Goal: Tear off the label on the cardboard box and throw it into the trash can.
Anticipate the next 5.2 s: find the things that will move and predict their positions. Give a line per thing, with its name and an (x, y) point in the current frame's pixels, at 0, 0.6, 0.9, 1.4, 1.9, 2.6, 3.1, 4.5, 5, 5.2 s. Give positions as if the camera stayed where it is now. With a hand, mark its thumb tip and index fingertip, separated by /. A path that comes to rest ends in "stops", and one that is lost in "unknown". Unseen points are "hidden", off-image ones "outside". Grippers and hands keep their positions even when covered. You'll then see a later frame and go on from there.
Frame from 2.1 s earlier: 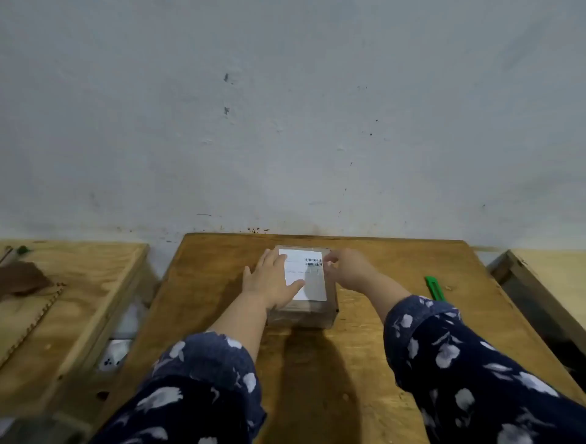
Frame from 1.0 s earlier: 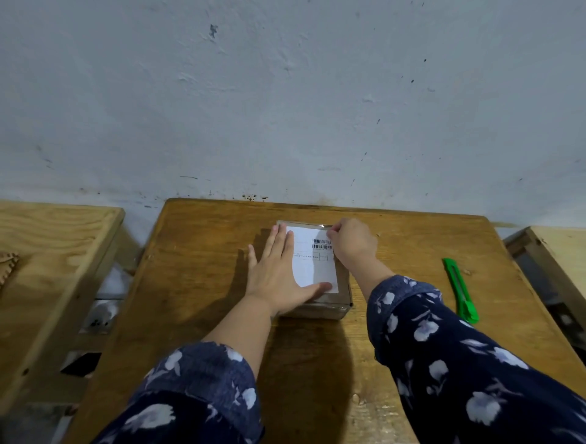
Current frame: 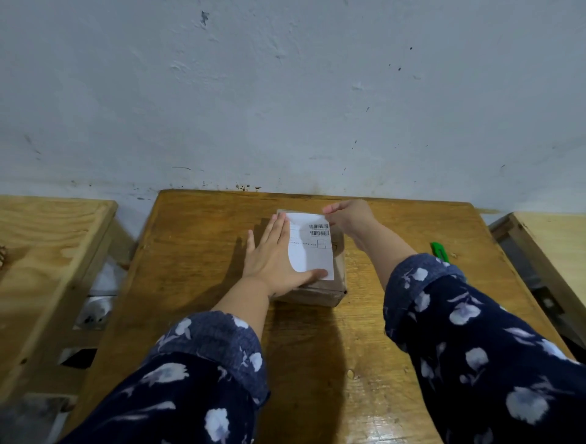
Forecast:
brown cardboard box: (309, 258) (309, 258) (309, 258) (309, 258) (309, 261) (309, 259) (311, 256) (304, 244) (305, 244) (314, 242)
white paper label: (309, 246) (309, 249) (310, 247) (305, 253) (305, 257) (322, 251) (315, 246) (320, 252) (363, 236) (366, 241)
left hand: (329, 271)/(285, 212) (329, 271)/(286, 211) (329, 270)/(288, 212) (317, 276)/(282, 219) (316, 294)/(278, 225) (316, 292)/(278, 225) (317, 288)/(282, 221) (304, 263)/(273, 232) (302, 262)/(276, 232) (319, 245)/(304, 219)
right hand: (326, 215)/(322, 214) (325, 220)/(321, 225) (319, 219)/(316, 209) (302, 220)/(299, 218) (302, 221)/(302, 226) (329, 221)/(316, 228) (325, 204)/(313, 210) (322, 239)/(323, 237) (361, 216)/(365, 222) (366, 224)/(368, 229)

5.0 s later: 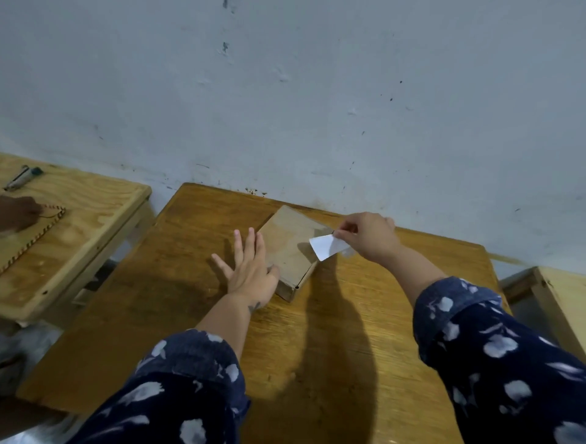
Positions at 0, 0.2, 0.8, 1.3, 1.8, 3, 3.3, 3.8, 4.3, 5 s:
white paper label: (329, 245) (328, 249) (337, 299) (383, 414) outside outside outside outside outside outside
left hand: (275, 261)/(258, 230) (288, 246)/(282, 221) (337, 276)/(338, 285) (311, 339)/(313, 345) outside outside outside outside outside outside
right hand: (333, 228)/(337, 234) (334, 234)/(337, 240) (345, 285)/(352, 291) (396, 410)/(400, 422) outside outside outside outside outside outside

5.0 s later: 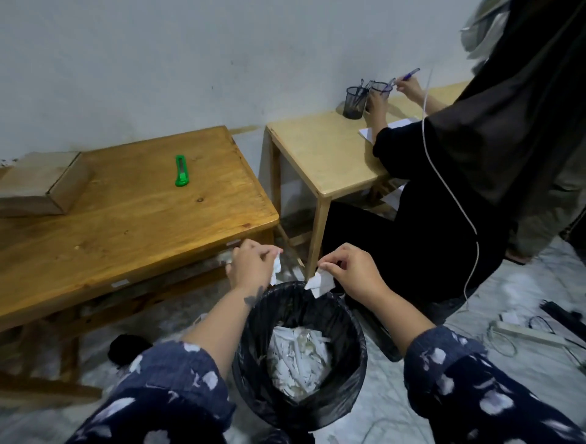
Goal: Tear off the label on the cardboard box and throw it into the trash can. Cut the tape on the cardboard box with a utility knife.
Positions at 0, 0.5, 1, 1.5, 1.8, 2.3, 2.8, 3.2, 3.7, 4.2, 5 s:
brown cardboard box: (39, 182) (39, 182) (39, 182) (39, 182) (39, 182) (39, 183) (43, 186) (34, 196) (18, 214) (14, 219) (16, 218)
white paper label: (319, 283) (314, 305) hidden hidden hidden hidden hidden hidden hidden hidden hidden
green utility knife: (181, 170) (181, 170) (181, 170) (181, 170) (181, 170) (178, 164) (158, 159) (100, 158) (61, 160) (60, 174) (48, 166)
left hand: (276, 246)/(284, 249) (312, 278)/(316, 282) (279, 281)/(287, 283) (168, 218)/(175, 220) (90, 184)/(97, 188) (53, 158)/(54, 153) (66, 159)/(51, 150) (52, 180)/(31, 160) (32, 200)/(16, 178) (27, 203)/outside (27, 203)/(2, 183)
right hand: (321, 263)/(318, 265) (320, 285)/(319, 287) (302, 284)/(301, 286) (190, 215)/(192, 217) (140, 187)/(144, 190) (167, 171)/(171, 166) (145, 168)/(157, 156) (72, 164)/(90, 140) (38, 155)/(45, 146) (28, 177)/(38, 152) (22, 162)/(16, 143)

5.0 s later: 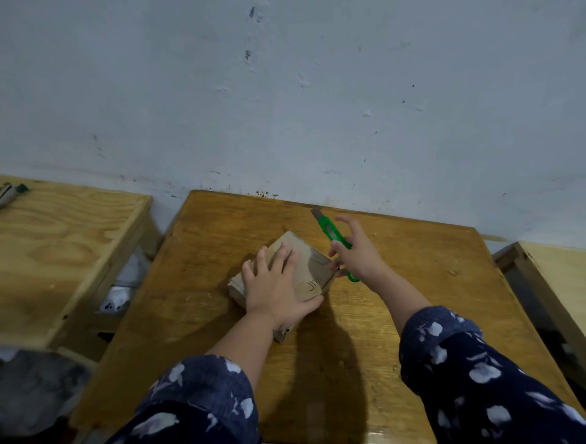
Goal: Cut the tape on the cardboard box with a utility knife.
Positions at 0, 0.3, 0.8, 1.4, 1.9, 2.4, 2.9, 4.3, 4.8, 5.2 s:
brown cardboard box: (283, 282) (282, 281) (280, 282) (280, 282) (286, 281) (288, 280) (289, 281) (320, 260) stops
green utility knife: (337, 244) (323, 248) (315, 249) (320, 252) (351, 267) (355, 269) (366, 278) (378, 265) (327, 284) (322, 281)
left hand: (322, 293)/(294, 246) (321, 294)/(294, 246) (321, 293)/(294, 247) (322, 293)/(294, 246) (324, 297)/(296, 247) (324, 297)/(299, 246) (327, 297)/(300, 246) (333, 261)/(307, 232) (295, 288)/(293, 244) (294, 286)/(293, 243)
right hand: (333, 242)/(333, 217) (324, 250)/(314, 229) (318, 251)/(306, 231) (329, 258)/(311, 235) (365, 271)/(341, 250) (367, 274)/(342, 252) (370, 282)/(350, 258) (379, 273)/(372, 255) (336, 285)/(322, 266) (330, 281)/(317, 262)

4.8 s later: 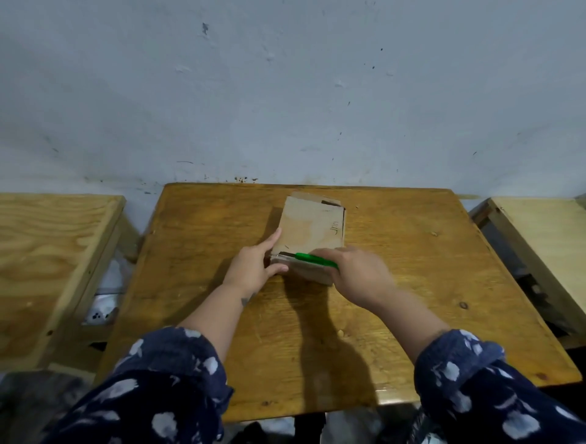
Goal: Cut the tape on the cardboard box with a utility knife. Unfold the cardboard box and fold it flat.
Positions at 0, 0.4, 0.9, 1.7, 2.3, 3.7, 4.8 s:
green utility knife: (318, 260) (313, 258) (310, 255) (380, 267) (422, 240) (408, 243) (408, 243)
left hand: (287, 268)/(279, 226) (285, 267)/(279, 224) (283, 266)/(277, 225) (285, 265)/(277, 224) (328, 239)/(306, 210) (337, 248)/(299, 212) (337, 247)/(298, 215)
right hand: (327, 259)/(311, 243) (321, 257)/(305, 240) (318, 253)/(301, 236) (400, 267)/(374, 260) (408, 239)/(423, 225) (345, 252)/(347, 248) (356, 213)/(348, 196)

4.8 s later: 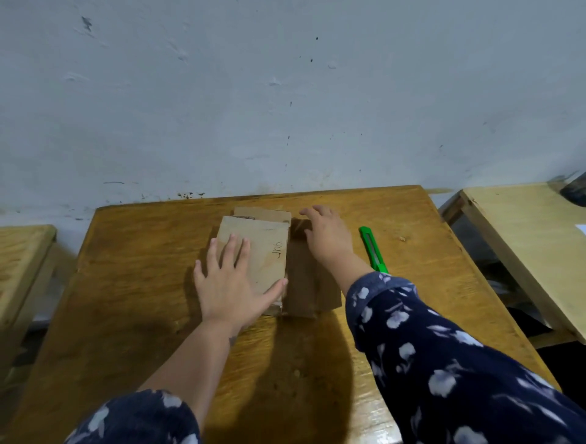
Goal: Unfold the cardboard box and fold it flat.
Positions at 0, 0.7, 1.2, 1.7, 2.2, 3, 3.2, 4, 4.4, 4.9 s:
brown cardboard box: (272, 262) (265, 295) (264, 317) (264, 295) stops
left hand: (285, 275)/(245, 237) (239, 303)/(207, 256) (231, 326)/(214, 274) (220, 324)/(192, 276) (217, 329)/(184, 289) (163, 319)/(147, 286) (147, 329)/(150, 300) (243, 276)/(221, 243) (244, 287)/(211, 253) (244, 285)/(210, 251)
right hand: (311, 228)/(303, 209) (324, 300)/(325, 275) (322, 275)/(318, 257) (304, 223)/(302, 200) (295, 221)/(284, 206) (254, 301)/(260, 271) (254, 301)/(261, 271) (304, 223)/(315, 211) (310, 216)/(317, 204) (316, 201)/(316, 190)

